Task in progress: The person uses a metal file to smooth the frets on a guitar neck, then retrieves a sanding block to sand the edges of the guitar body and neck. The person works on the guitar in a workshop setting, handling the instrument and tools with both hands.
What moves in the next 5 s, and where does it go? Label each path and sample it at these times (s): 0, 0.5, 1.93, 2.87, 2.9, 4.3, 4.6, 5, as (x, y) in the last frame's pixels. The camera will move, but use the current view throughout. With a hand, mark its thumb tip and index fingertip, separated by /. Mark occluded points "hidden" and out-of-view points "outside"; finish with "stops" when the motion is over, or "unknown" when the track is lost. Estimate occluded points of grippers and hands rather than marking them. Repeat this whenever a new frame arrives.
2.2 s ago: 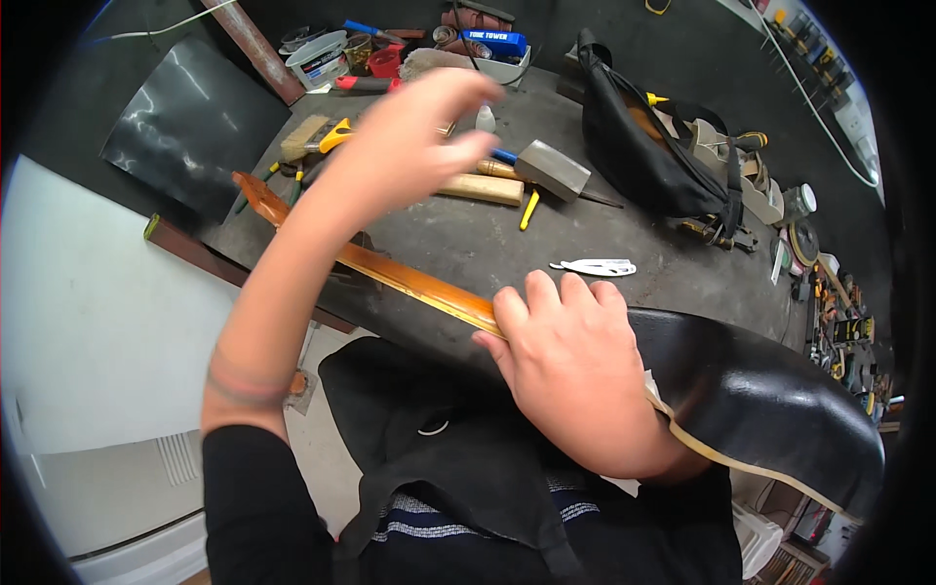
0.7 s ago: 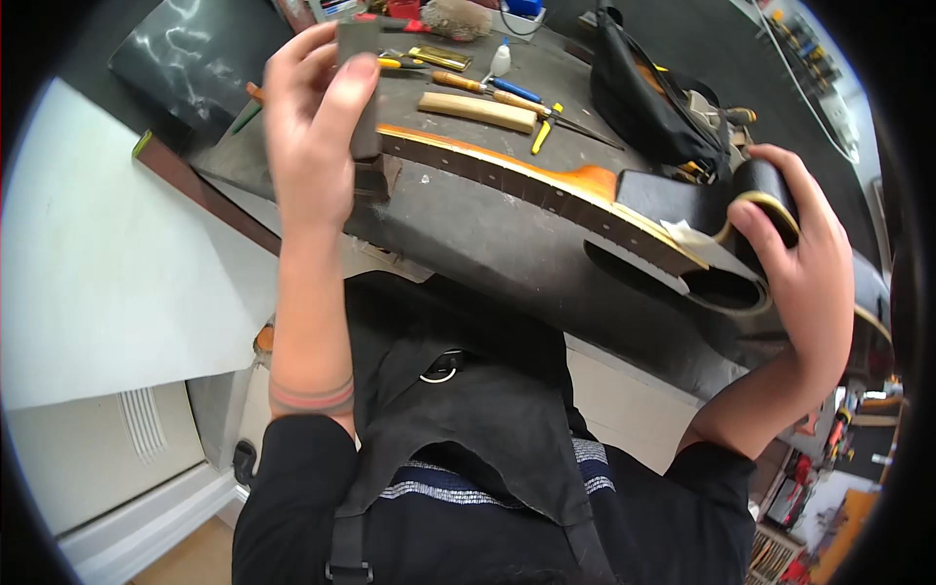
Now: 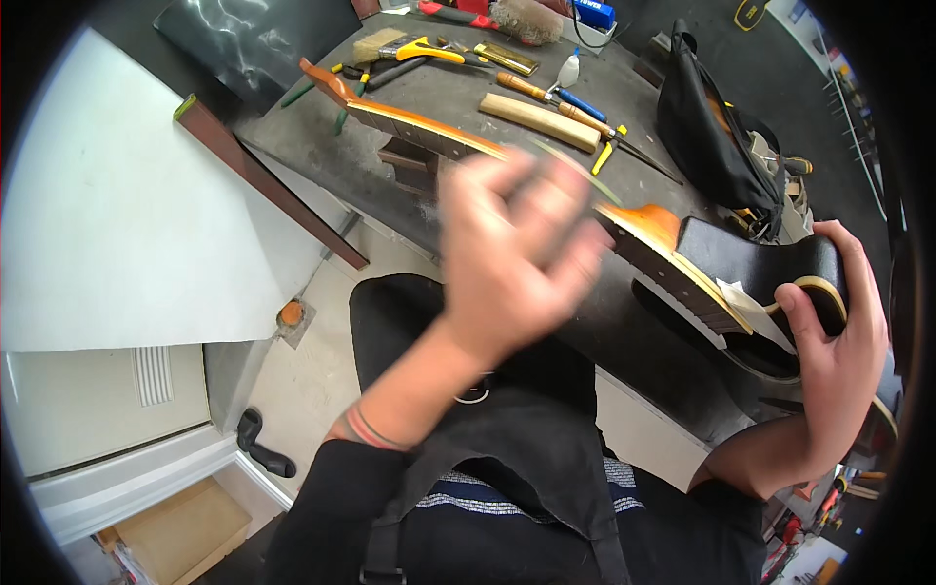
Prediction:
gray and green sanding block: (553, 208) (431, 149) (464, 153) (386, 130) (438, 151) (425, 142) (369, 129) (432, 136)
left hand: (559, 218)/(546, 157) (463, 156)/(432, 109) (487, 169)/(477, 112) (445, 154)/(417, 106) (485, 176)/(460, 118) (428, 144)/(399, 101) (392, 132)/(365, 99) (452, 160)/(422, 97)
right hand: (798, 286)/(828, 230) (782, 309)/(832, 253) (767, 341)/(835, 273) (794, 309)/(837, 251) (795, 306)/(838, 247) (800, 292)/(829, 225) (793, 287)/(826, 221) (813, 235)/(822, 223)

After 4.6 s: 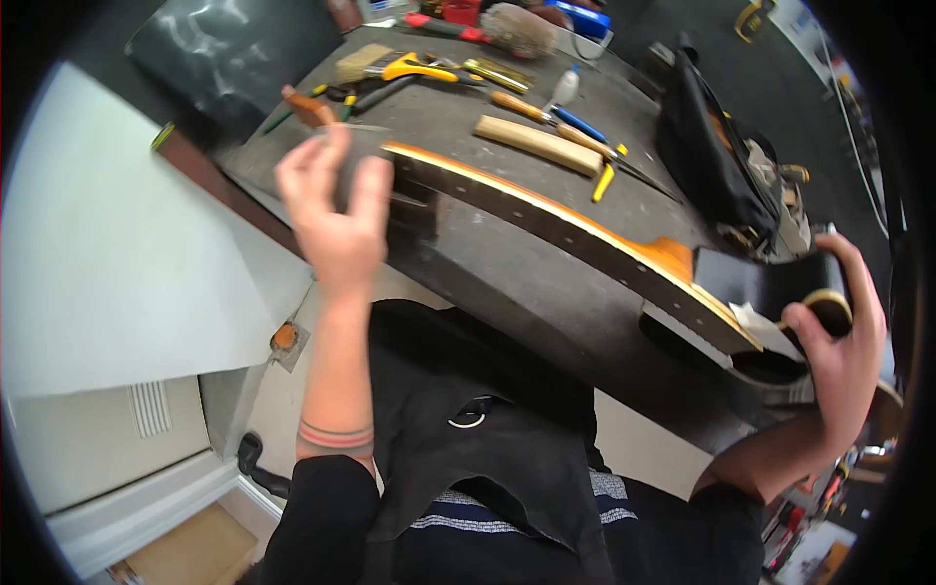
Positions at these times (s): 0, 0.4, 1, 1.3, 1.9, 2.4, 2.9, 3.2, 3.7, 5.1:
black acoustic guitar: (724, 288) (727, 288) (729, 286) (730, 287) (721, 283) (718, 281) (721, 281) (730, 284) (746, 287) (730, 284)
gray and green sanding block: (357, 164) (428, 173) (634, 277) (426, 147) (557, 243) (348, 139) (343, 140) (377, 152) (662, 309) (479, 164)
left hand: (382, 167)/(351, 131) (449, 197)/(414, 131) (628, 278)/(659, 216) (478, 172)/(482, 111) (518, 216)/(549, 151) (395, 162)/(394, 102) (366, 153)/(361, 101) (390, 165)/(383, 107) (618, 305)/(660, 254) (523, 186)/(532, 124)
right hand: (796, 310)/(829, 243) (819, 265)/(826, 245) (808, 257)/(824, 239) (807, 267)/(825, 240) (817, 263)/(823, 240) (820, 264)/(826, 236) (816, 265)/(825, 241) (810, 258)/(823, 235) (805, 260)/(822, 239) (810, 254)/(824, 240)

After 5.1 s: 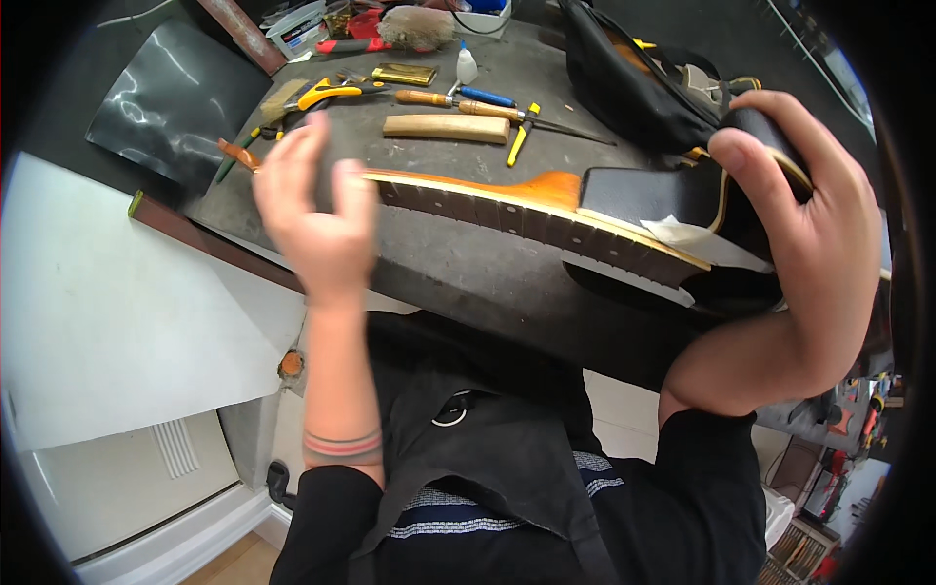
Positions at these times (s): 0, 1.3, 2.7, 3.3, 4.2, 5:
black acoustic guitar: (641, 205) (661, 203) (642, 202) stops
gray and green sanding block: (333, 168) (357, 179) (343, 173) (398, 210) (314, 175) (312, 181)
left hand: (385, 174)/(369, 117) (345, 179)/(339, 124) (337, 176)/(318, 122) (375, 200)/(362, 144) (339, 184)/(322, 133) (315, 180)/(297, 135)
right hand: (729, 133)/(757, 118) (753, 133)/(763, 115) (712, 138)/(754, 114) (716, 126)/(751, 114) (734, 128)/(748, 113) (729, 117)/(746, 108)

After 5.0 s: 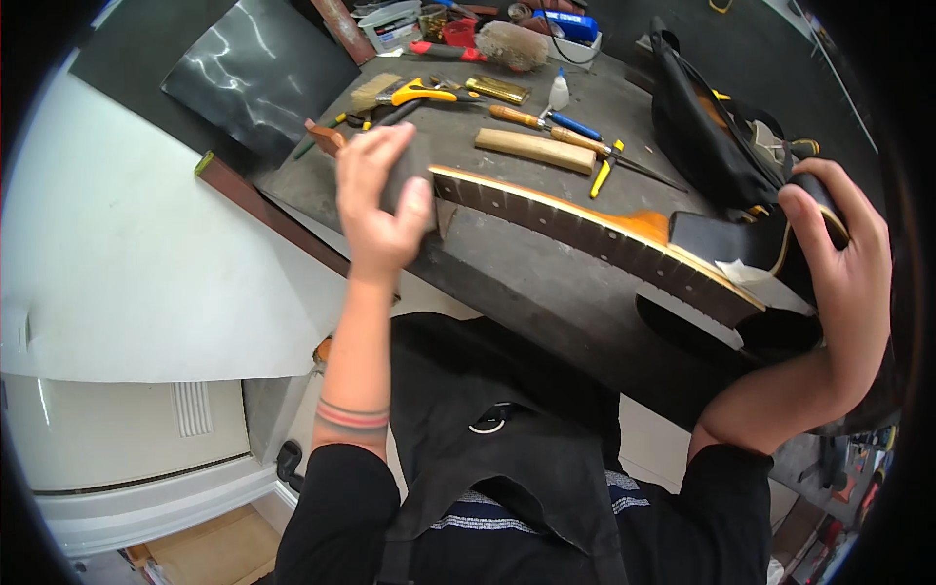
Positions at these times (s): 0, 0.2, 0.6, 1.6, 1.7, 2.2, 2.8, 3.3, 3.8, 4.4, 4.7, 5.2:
black acoustic guitar: (712, 250) (714, 252) (715, 251) (732, 246) (739, 255) (721, 253) (710, 254) (738, 258) (720, 256) (727, 265) (734, 267) (727, 260)
gray and green sanding block: (409, 175) (534, 218) (438, 181) (702, 304) (583, 261) (405, 222) (343, 219) (335, 246) (427, 309) (550, 263) (628, 285) (707, 333)
left hand: (412, 175)/(403, 127) (538, 212)/(542, 155) (492, 199)/(484, 152) (674, 321)/(714, 277) (615, 286)/(644, 234) (390, 224)/(394, 150) (308, 211)/(339, 162) (296, 275)/(324, 227) (381, 335)/(420, 282) (579, 265)/(545, 217) (648, 298)/(641, 252) (688, 335)/(700, 291)
right hand: (795, 186)/(808, 178) (793, 187)/(808, 185) (792, 184)/(802, 185) (781, 187)/(799, 182) (780, 187)/(799, 183) (782, 194)/(807, 184) (822, 304)/(813, 193) (836, 270)/(806, 165) (857, 340)/(801, 153) (853, 321)/(795, 162) (845, 308)/(797, 153) (839, 299)/(785, 148)

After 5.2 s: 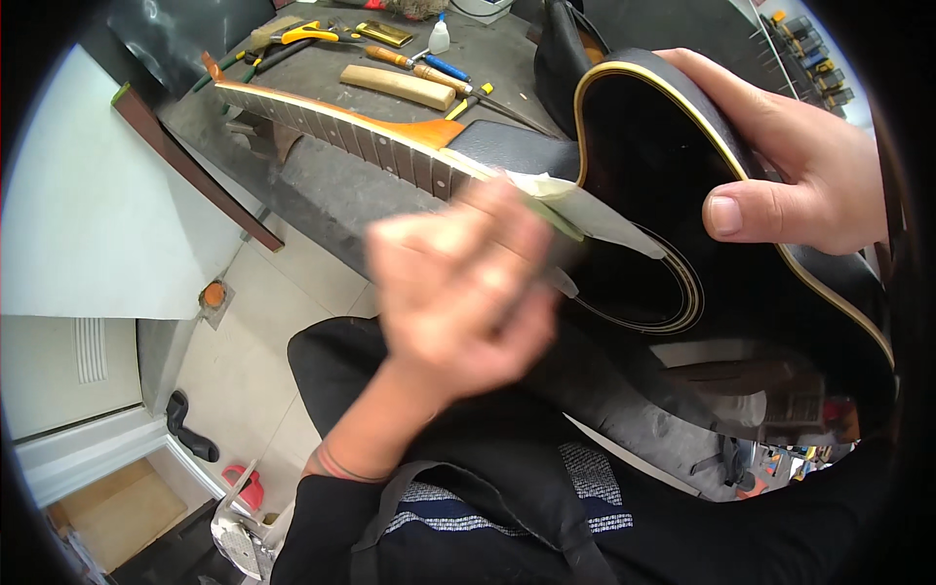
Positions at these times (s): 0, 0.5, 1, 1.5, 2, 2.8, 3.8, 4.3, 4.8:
black acoustic guitar: (556, 168) (549, 168) (554, 185) (549, 188) (556, 191) (558, 188) (556, 183) stops
gray and green sanding block: (526, 256) (541, 278) (496, 264) (411, 210) (419, 208) (460, 222) (494, 233) (477, 225) (454, 218)
left hand: (509, 262)/(505, 194) (509, 279)/(520, 212) (481, 266)/(487, 197) (449, 242)/(462, 162) (456, 250)/(479, 173) (501, 262)/(506, 203) (538, 291)/(554, 244) (528, 278)/(546, 234) (502, 254)/(501, 200)
right hand: (725, 221)/(666, 71) (713, 232)/(656, 73) (713, 252)/(666, 85) (709, 257)/(666, 84) (694, 264)/(662, 91) (707, 238)/(672, 76) (718, 248)/(671, 81) stops

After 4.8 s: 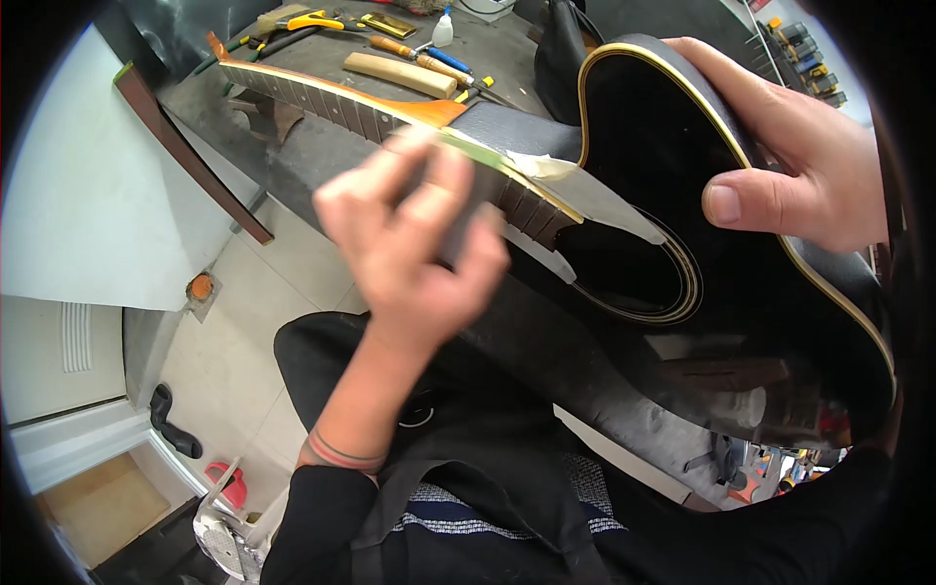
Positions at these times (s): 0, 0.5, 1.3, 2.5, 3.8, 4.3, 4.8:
gray and green sanding block: (450, 193) (452, 196) (535, 237) (520, 227) (552, 263) (535, 259) (461, 241)
left hand: (497, 233)/(500, 172) (496, 234)/(503, 176) (540, 273)/(578, 236) (530, 260)/(556, 221) (522, 299)/(575, 278) (516, 297)/(561, 271) (481, 288)/(498, 223)
right hand: (716, 213)/(660, 66) (723, 214)/(663, 63) (713, 211)/(656, 60) (712, 212)/(655, 65) (700, 203)/(659, 65) stops

